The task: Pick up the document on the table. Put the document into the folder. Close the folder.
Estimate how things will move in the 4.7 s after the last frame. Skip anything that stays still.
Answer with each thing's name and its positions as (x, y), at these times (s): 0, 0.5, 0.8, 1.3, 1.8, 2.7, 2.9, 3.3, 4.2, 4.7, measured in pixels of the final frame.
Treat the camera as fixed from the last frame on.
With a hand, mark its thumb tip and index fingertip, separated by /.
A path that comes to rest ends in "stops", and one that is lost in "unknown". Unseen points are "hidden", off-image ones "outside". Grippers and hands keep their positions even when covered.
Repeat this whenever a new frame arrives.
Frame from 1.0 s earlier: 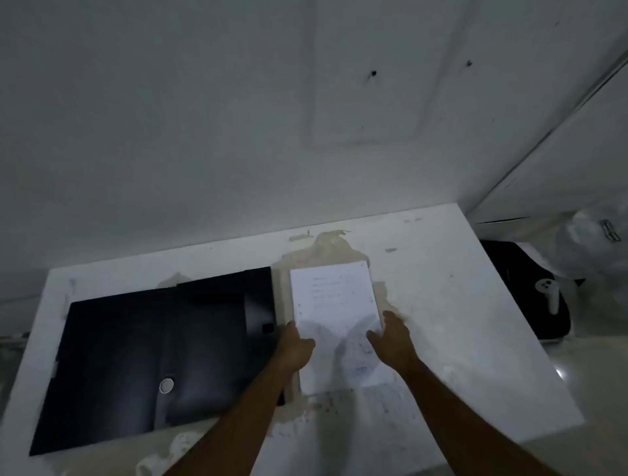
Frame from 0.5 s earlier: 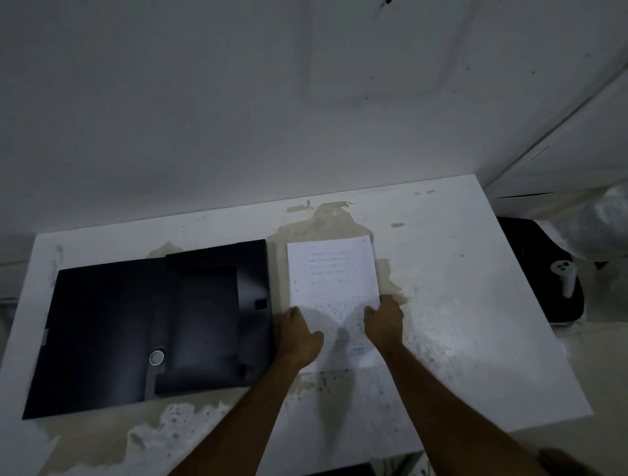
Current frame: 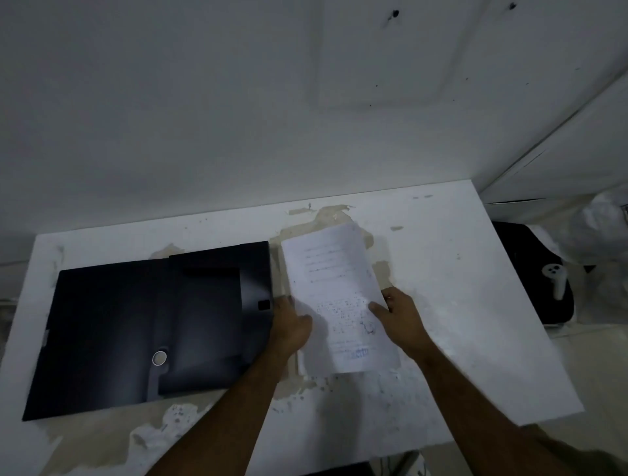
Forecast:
white paper document: (337, 299) (287, 300) (161, 322) (112, 338) (137, 323) (216, 314) stops
black folder: (159, 329) (159, 329) (159, 329) (159, 329) (159, 329) (159, 329) (159, 329) (159, 329) (159, 329) (121, 339)
left hand: (308, 318)/(301, 311) (242, 315)/(246, 306) (106, 346)/(112, 335) (60, 348)/(64, 341) (91, 331)/(95, 328) (186, 332)/(194, 320) (203, 322)/(190, 324) (120, 351)/(63, 335) (93, 356)/(24, 361) (37, 345)/(31, 336)
right hand: (372, 303)/(373, 302) (325, 305)/(325, 298) (250, 304)/(266, 294) (238, 339)/(267, 299) (239, 337)/(268, 298) (241, 337)/(266, 297) (241, 336)/(267, 298) (233, 329)/(267, 300) (233, 331)/(269, 298) (252, 329)/(270, 297)

